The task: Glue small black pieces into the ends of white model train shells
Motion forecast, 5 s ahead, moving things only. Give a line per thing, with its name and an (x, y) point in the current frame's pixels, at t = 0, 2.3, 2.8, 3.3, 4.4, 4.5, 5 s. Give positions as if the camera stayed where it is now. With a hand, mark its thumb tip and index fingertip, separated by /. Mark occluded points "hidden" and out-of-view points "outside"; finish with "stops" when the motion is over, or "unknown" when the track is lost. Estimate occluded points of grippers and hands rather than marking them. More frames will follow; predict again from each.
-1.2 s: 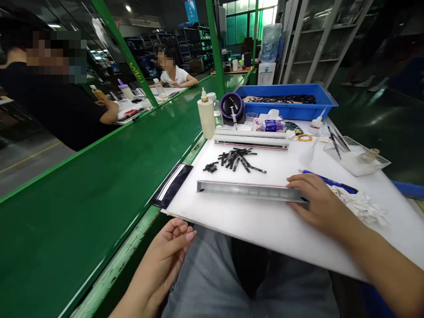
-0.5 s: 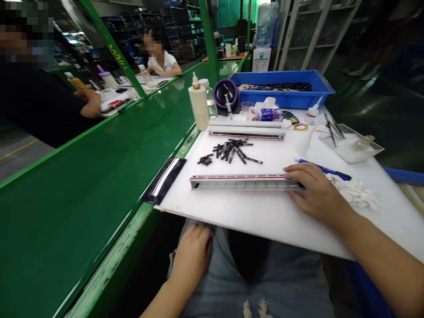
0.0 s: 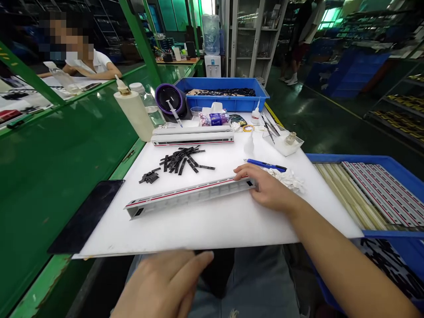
white train shell with red stripe: hidden hidden hidden (184, 209) (193, 206) stops
black plastic strip: (207, 167) (207, 167) (207, 167) (207, 167) (212, 171) (218, 173) (223, 156)

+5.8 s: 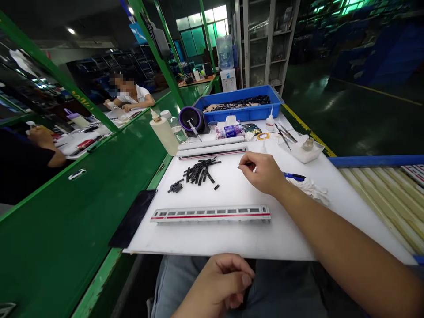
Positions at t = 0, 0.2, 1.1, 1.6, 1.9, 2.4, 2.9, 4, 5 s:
left hand: (250, 281)/(248, 279) (252, 287)/(253, 287) (242, 279)/(256, 270) (247, 292)/(248, 264) (203, 282)/(210, 260) (190, 273)/(177, 250) (196, 247)/(210, 230) (229, 172)/(230, 179) (234, 163)/(234, 171)
right hand: (243, 168)/(241, 171) (244, 167)/(242, 170) (244, 168)/(242, 170) (245, 168)/(242, 169) (245, 169)/(242, 170) (243, 170)/(240, 173) (235, 166)/(231, 167) (239, 163)/(240, 168) (245, 155)/(247, 162)

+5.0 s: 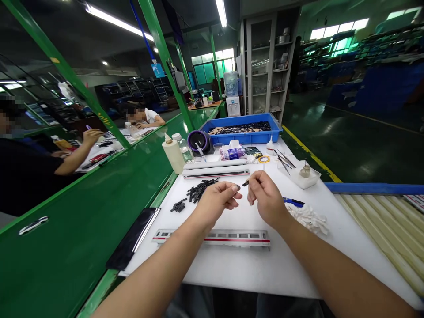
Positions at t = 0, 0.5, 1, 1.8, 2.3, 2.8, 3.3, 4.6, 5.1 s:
white train shell with red stripe: (212, 238) (212, 238) (212, 238) (212, 238) (212, 238) (212, 238) (212, 238) (211, 239) (162, 252)
black plastic strip: (246, 183) (233, 205) (235, 197) (241, 191) (235, 180) (239, 185) (240, 189) (240, 189) (221, 221)
left hand: (237, 187)/(237, 193) (183, 196)/(182, 199) (197, 192)/(196, 195) (230, 193)/(232, 198) (231, 177)/(226, 180) (238, 186)/(236, 190) (240, 191)/(240, 196) (235, 258)/(240, 228) (200, 240)/(205, 221)
right hand: (248, 180)/(249, 187) (236, 206)/(232, 211) (237, 198)/(233, 199) (241, 190)/(244, 196) (242, 186)/(239, 184) (243, 183)/(243, 184) (243, 189)/(247, 193) (243, 190)/(241, 193) (230, 222)/(227, 228)

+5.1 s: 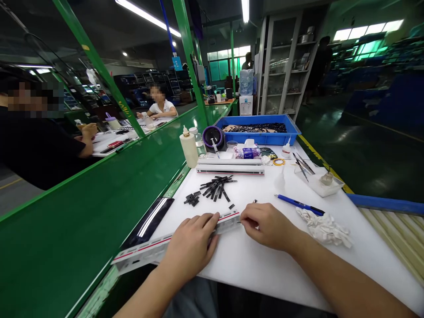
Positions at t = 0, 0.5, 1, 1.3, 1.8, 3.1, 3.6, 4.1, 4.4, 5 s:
white train shell with red stripe: (179, 241) (178, 242) (183, 235) (184, 232) (186, 231) (190, 231) (193, 233) (185, 235) stops
small white glue bottle: (280, 180) (280, 180) (281, 178) (279, 172) (285, 180) (285, 181) (293, 178) (270, 198) (261, 204) (261, 204)
black plastic strip: (239, 219) (235, 217) (238, 217) (238, 216) (239, 216) (239, 210) (239, 212) (241, 218) stops
left hand: (216, 235)/(221, 216) (216, 234)/(230, 221) (222, 229)/(236, 220) (233, 223)/(237, 220) (235, 222)/(239, 220) (235, 218)/(240, 218) (237, 220)/(240, 218) (237, 225)/(238, 223) stops
right hand: (248, 220)/(245, 226) (247, 215)/(244, 221) (279, 180)/(284, 168) (280, 172)/(274, 163) (288, 179)/(283, 182) (289, 169)/(278, 179) (295, 167)/(294, 177) (264, 190)/(261, 201) (250, 202)/(253, 212) (250, 200)/(254, 212)

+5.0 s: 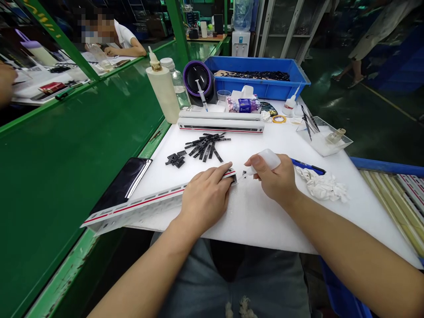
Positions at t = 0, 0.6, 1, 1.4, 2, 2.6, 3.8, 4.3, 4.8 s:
white train shell with red stripe: (164, 199) (164, 198) (164, 198) (164, 198) (164, 199) (159, 202) (154, 199) stops
small white glue bottle: (264, 162) (263, 161) (262, 162) (264, 161) (266, 161) (306, 121) (276, 136) stops
thin metal applicator needle: hidden hidden hidden hidden hidden hidden (355, 121) (243, 172) (250, 161)
right hand: (250, 157)/(252, 172) (250, 157)/(251, 172) (250, 157)/(249, 171) (250, 156)/(250, 171) (255, 154)/(253, 168) (296, 122)/(298, 113) (380, 108)/(374, 113) (247, 165)/(245, 168) (264, 152)/(262, 155)

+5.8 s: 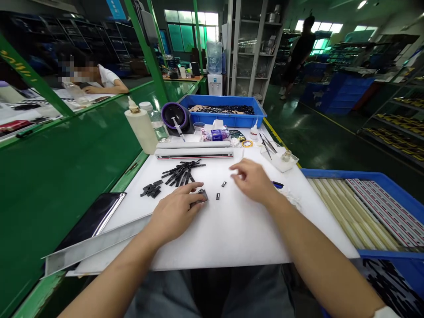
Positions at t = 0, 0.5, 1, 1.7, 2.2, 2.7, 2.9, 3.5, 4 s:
thin metal applicator needle: hidden hidden hidden hidden hidden hidden (285, 150) (254, 159) (235, 176)
black plastic strip: (204, 195) (204, 194) (205, 195) (207, 203) (207, 202) (207, 200) (204, 196) stops
left hand: (201, 201)/(206, 202) (202, 200)/(206, 201) (203, 200)/(207, 203) (202, 212)/(205, 208) (203, 210)/(206, 207) (203, 208)/(205, 206) (201, 205)/(205, 203) (204, 199)/(207, 202) (204, 204)/(206, 204)
right hand: (240, 173)/(234, 169) (218, 199)/(215, 196) (219, 199)/(215, 197) (225, 184)/(221, 186) (234, 175)/(230, 178) (297, 147)/(303, 141) (287, 149)/(289, 149) (259, 151)/(261, 155) (239, 165)/(242, 171)

